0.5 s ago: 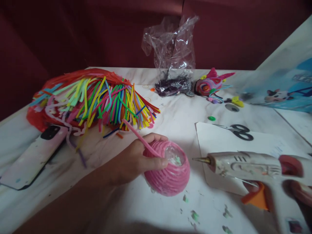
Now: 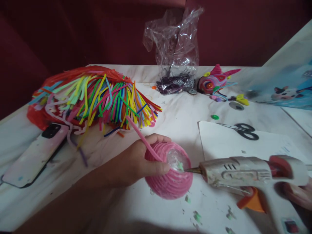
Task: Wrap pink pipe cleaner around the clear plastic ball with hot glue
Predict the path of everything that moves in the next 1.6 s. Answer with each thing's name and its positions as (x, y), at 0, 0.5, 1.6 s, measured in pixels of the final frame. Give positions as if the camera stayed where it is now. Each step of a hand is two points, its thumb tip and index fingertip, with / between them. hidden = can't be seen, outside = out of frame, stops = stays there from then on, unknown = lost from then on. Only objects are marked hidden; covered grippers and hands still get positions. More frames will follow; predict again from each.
plastic ball wrapped in pink pipe cleaner: (169, 172) (165, 163) (177, 172)
left hand: (173, 171)/(173, 145) (162, 148)/(166, 135) unknown

